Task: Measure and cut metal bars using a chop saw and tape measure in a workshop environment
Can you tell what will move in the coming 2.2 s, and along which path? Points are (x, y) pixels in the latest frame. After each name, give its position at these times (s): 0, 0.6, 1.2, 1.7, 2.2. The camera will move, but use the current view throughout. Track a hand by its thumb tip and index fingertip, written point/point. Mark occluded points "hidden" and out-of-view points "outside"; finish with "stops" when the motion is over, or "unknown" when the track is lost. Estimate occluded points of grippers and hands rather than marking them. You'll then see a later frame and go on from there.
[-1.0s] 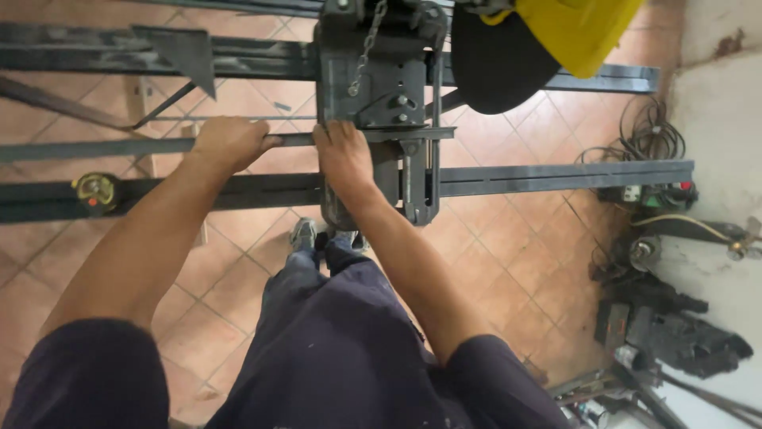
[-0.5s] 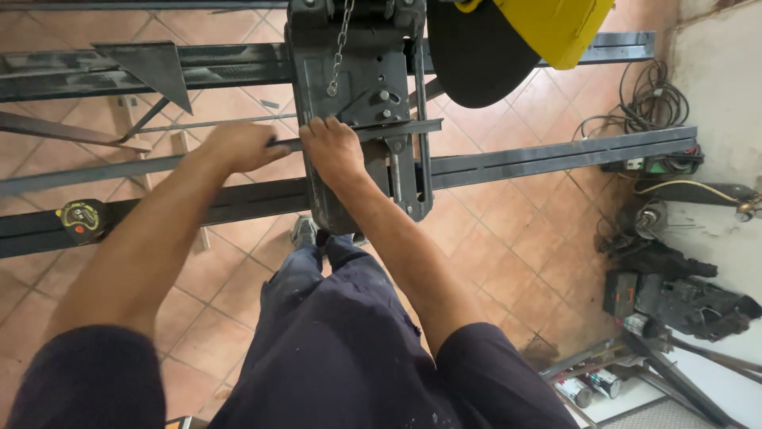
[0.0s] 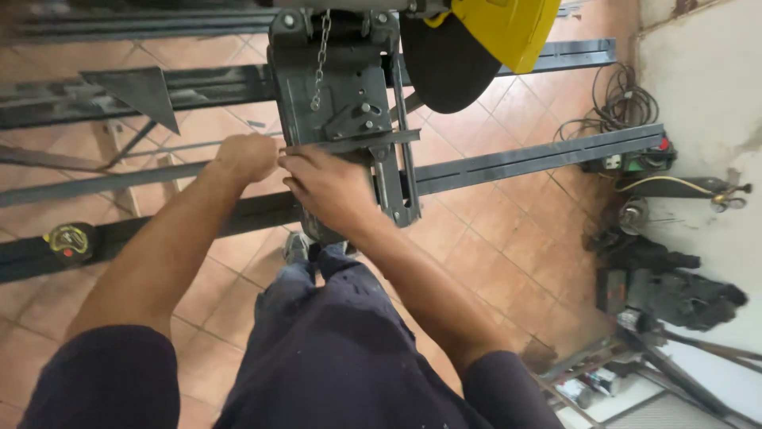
long grey metal bar: (210, 167) (210, 162) (226, 161) (234, 159) (226, 162)
yellow and black chop saw head: (482, 38) (478, 56) (474, 136) (470, 156) (456, 160)
left hand: (289, 155)/(277, 157) (273, 151)/(270, 155) (288, 151)/(283, 140) stops
right hand: (297, 176)/(289, 157) (544, 79)/(555, 31) (485, 165)/(499, 126) (485, 185)/(514, 136) (464, 203)/(502, 146)

